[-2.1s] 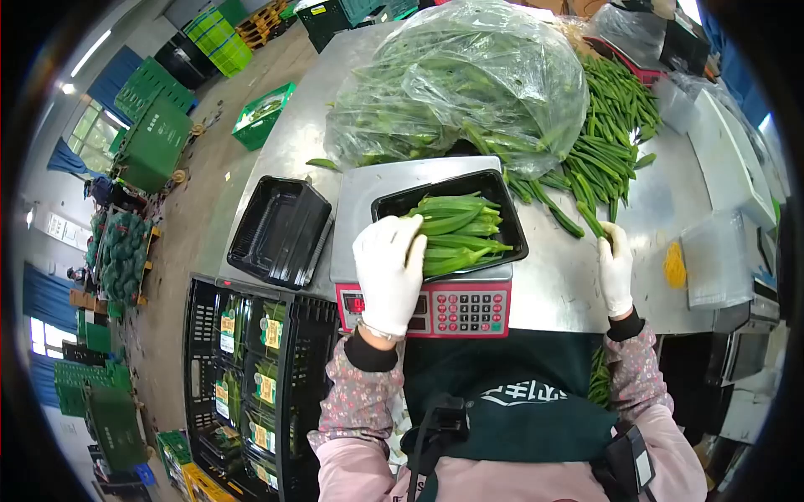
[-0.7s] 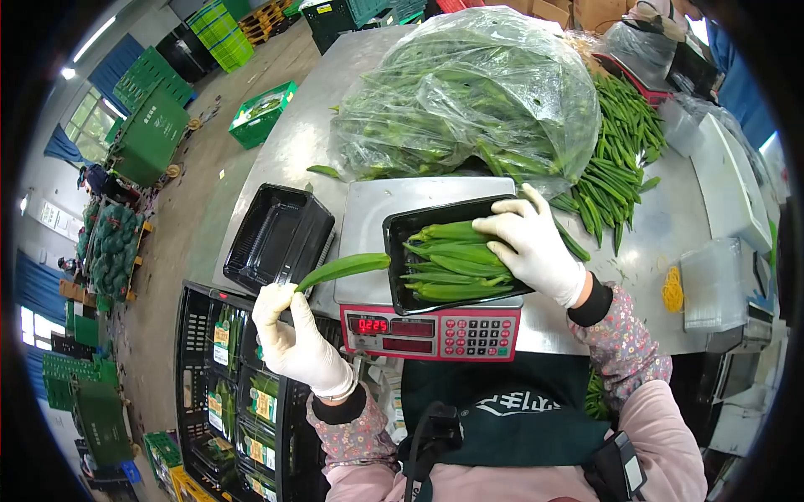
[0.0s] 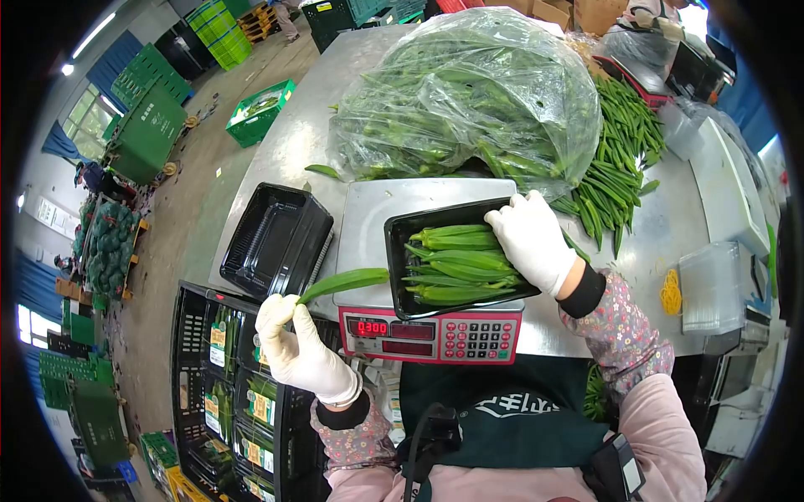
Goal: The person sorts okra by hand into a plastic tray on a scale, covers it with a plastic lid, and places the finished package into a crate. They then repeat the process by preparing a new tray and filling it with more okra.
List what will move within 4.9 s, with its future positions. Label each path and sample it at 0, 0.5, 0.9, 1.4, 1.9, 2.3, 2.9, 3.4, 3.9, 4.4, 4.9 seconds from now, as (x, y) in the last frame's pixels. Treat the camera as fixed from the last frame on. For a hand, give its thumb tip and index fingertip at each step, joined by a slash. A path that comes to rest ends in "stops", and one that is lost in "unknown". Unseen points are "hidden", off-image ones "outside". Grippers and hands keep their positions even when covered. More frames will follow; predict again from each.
okra pod: (344, 281) (349, 286) (542, 332) hidden hidden hidden hidden hidden hidden hidden hidden
curved okra pod: (577, 248) (577, 248) (577, 248) (577, 248) (580, 248) (586, 265) (454, 230) stops
left hand: (298, 306)/(293, 301) (301, 309)/(295, 304) (521, 333)/(521, 323) (501, 308)/(477, 264) (457, 377)/(471, 362) (442, 373)/(459, 359) (447, 384)/(462, 372) (454, 380)/(470, 368) (456, 384)/(472, 372) (456, 403)/(472, 393) (466, 410)/(483, 402)
right hand: (506, 230)/(494, 221) (498, 228)/(492, 213) (531, 344)/(526, 315) (637, 345)/(644, 332) (588, 262)/(587, 250) (604, 281)/(588, 273) (502, 221)/(496, 203) (559, 298)/(549, 275) (555, 304)/(546, 278) (618, 365)/(612, 341) (634, 419)/(639, 426)

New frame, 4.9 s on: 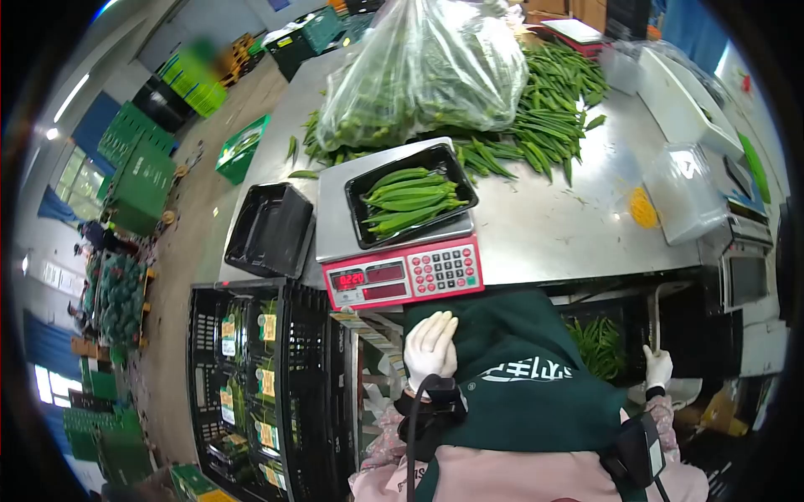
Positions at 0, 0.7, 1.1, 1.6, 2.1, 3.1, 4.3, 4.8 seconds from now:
clear plastic lid: hidden (692, 181) (690, 183) (690, 185) (696, 179) (571, 224) (556, 238) (544, 229)
clear plastic lid: hidden hidden hidden hidden (695, 180) (578, 215) (562, 228) (547, 219)
left hand: (444, 336)/(455, 320) (409, 303)/(414, 282) (392, 298)/(383, 281) (410, 297)/(414, 276) (415, 300)/(424, 279) (579, 260)/(571, 231) (506, 231)/(511, 212) (492, 251)/(515, 223)
right hand: (648, 349)/(656, 356) (703, 175)/(714, 166) (686, 189)/(687, 194) (688, 189)/(689, 192) (693, 187)/(696, 183) (567, 228)/(565, 232) (575, 245)/(581, 243) (606, 211)/(588, 212)

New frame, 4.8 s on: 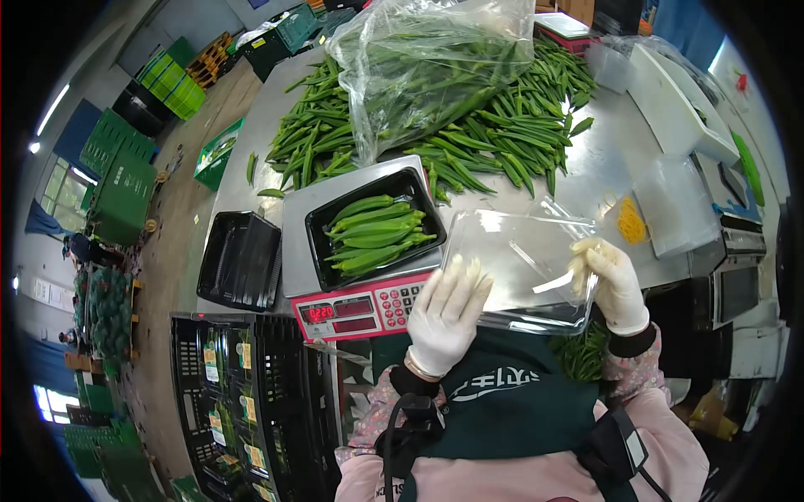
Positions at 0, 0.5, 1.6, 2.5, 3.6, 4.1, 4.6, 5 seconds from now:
clear plastic lid: (519, 272) (517, 256) (550, 277) (502, 204) (367, 226) (363, 223) (364, 221) (362, 229)
clear plastic lid: (519, 275) (517, 258) (554, 280) (556, 278) (563, 234) stops
left hand: (459, 298)/(484, 271) (449, 300)/(409, 251) (504, 317)/(513, 300) (452, 259)/(456, 243) (303, 257)/(285, 236) (314, 251)/(303, 232) (317, 258)/(306, 238) (305, 261)/(292, 246)
right hand: (590, 253)/(570, 249) (594, 248)/(578, 251) (519, 284)/(518, 279) (634, 271)/(624, 277) (426, 209)/(430, 180) (416, 207)/(417, 176) (416, 203)/(416, 177) (413, 199)/(406, 176)

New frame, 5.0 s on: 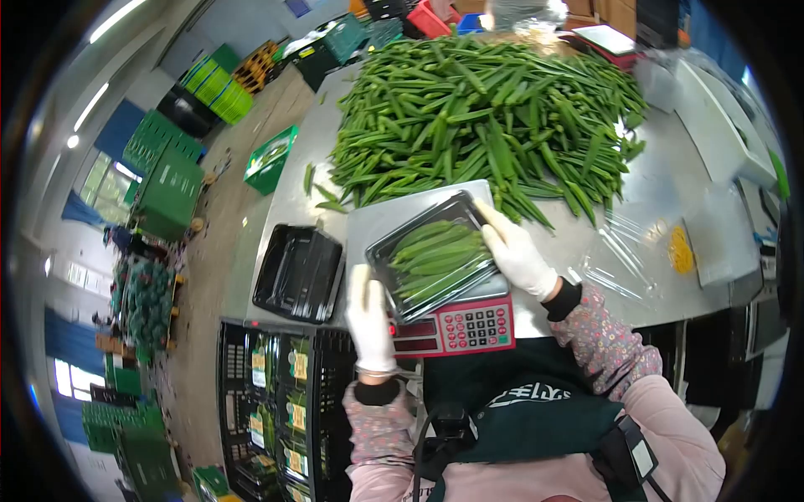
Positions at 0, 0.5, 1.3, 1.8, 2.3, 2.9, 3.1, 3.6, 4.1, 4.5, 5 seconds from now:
black plastic tray: (435, 257) (432, 274) (462, 315) (527, 303) (510, 311) (494, 363) (492, 365) (496, 366) (486, 350) (444, 323) (242, 367)
clear plastic lid: (435, 256) (441, 274) (467, 315) (525, 311) (506, 320) (491, 370) (490, 371) (493, 370) (482, 358) (432, 335) (238, 368)
yellow rubber band: hidden hidden hidden hidden hidden (485, 302) (480, 301) (489, 362) (484, 358) (449, 319) (240, 366)
left hand: (374, 283)/(360, 266) (408, 262)/(414, 259) (439, 336)/(451, 323) (497, 336)/(505, 296) (464, 358)/(476, 306) (468, 389)/(477, 351) (465, 400)/(474, 358) (466, 389)/(472, 339) (460, 371)/(465, 333) (353, 370)/(390, 332) (238, 398)/(246, 387)
right hand: (486, 228)/(478, 203) (483, 239)/(474, 211) (658, 228)/(661, 231) (555, 280)/(543, 279) (533, 256)/(504, 263) (482, 313)/(450, 291) (481, 295)/(453, 282) (587, 406)/(548, 379) (554, 276)/(539, 260) (509, 285)/(488, 286) (472, 319)/(453, 317)

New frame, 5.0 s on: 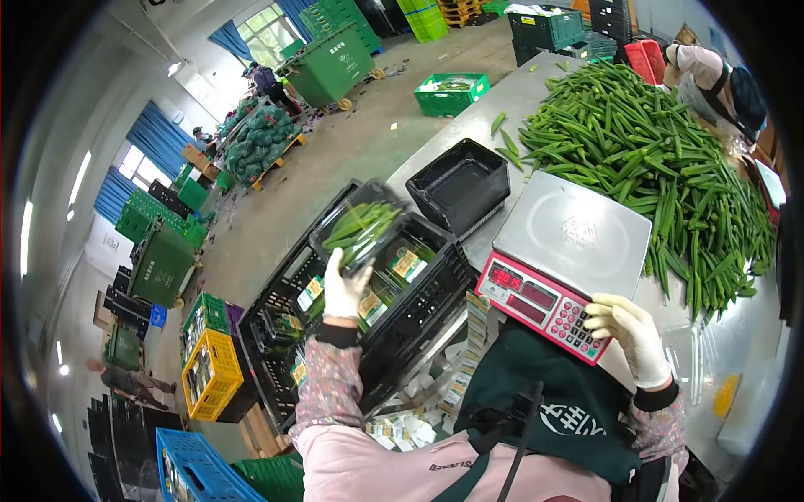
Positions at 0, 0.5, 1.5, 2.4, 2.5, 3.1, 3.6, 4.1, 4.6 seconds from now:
black plastic tray: (459, 187) (459, 187) (465, 188) (601, 240) stops
large okra pod: hidden hidden (724, 267) (724, 267) (724, 267) (715, 278) (710, 295) (707, 317) (675, 317)
left hand: (337, 251)/(349, 247) (337, 240)/(336, 251) (452, 191)/(448, 191) (549, 268)/(559, 252) (548, 270)/(562, 255) (575, 270)/(587, 258) (671, 300)/(676, 285) (680, 317)/(684, 307) (677, 310)/(681, 310)
right hand: (616, 308)/(597, 299) (648, 326)/(638, 319) (685, 374)/(694, 365) (729, 314)/(728, 318) (729, 280)/(730, 290) (724, 272)/(722, 277) (717, 292)/(711, 297) (721, 322)/(712, 305) (722, 303)/(721, 301)

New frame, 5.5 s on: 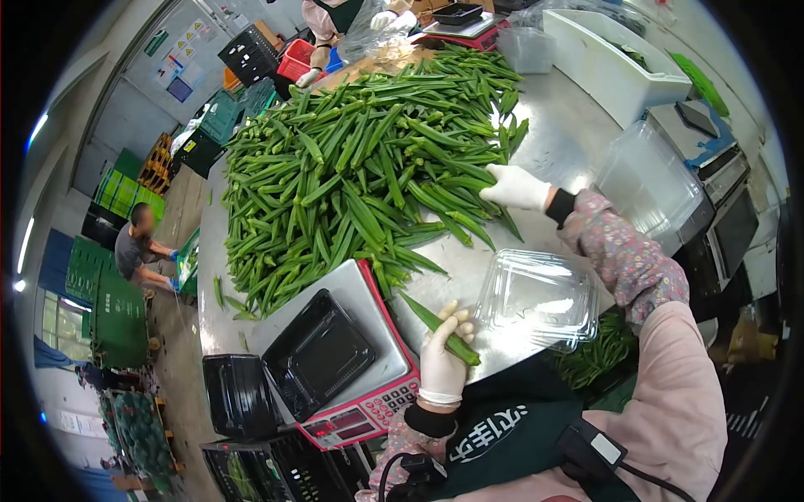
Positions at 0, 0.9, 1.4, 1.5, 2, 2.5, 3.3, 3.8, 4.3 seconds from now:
large okra pod: (441, 330) (445, 342) (403, 357) (324, 371) (310, 348) (310, 357) stops
pair of okra pods: (471, 174) (454, 338) (417, 357) (345, 363) (329, 355) (323, 365) stops
small bunch of okra pods: hidden hidden hidden hidden hidden (436, 186) (447, 201) (458, 203) (467, 202)
left hand: (452, 321)/(455, 304) (451, 333)/(465, 293) (439, 355)/(429, 319) (377, 359)/(354, 329) (341, 372)/(295, 333) (372, 365)/(358, 341) (436, 368)/(430, 344) (453, 371)/(448, 349) (445, 376)/(440, 355)
right hand: (482, 192)/(488, 178) (486, 384)/(460, 331) (471, 403)/(446, 327) (476, 336)/(460, 288) (514, 212)/(520, 205) (449, 196)/(459, 181) (451, 205)/(464, 206) (465, 219)/(475, 205) (476, 213)/(479, 211)

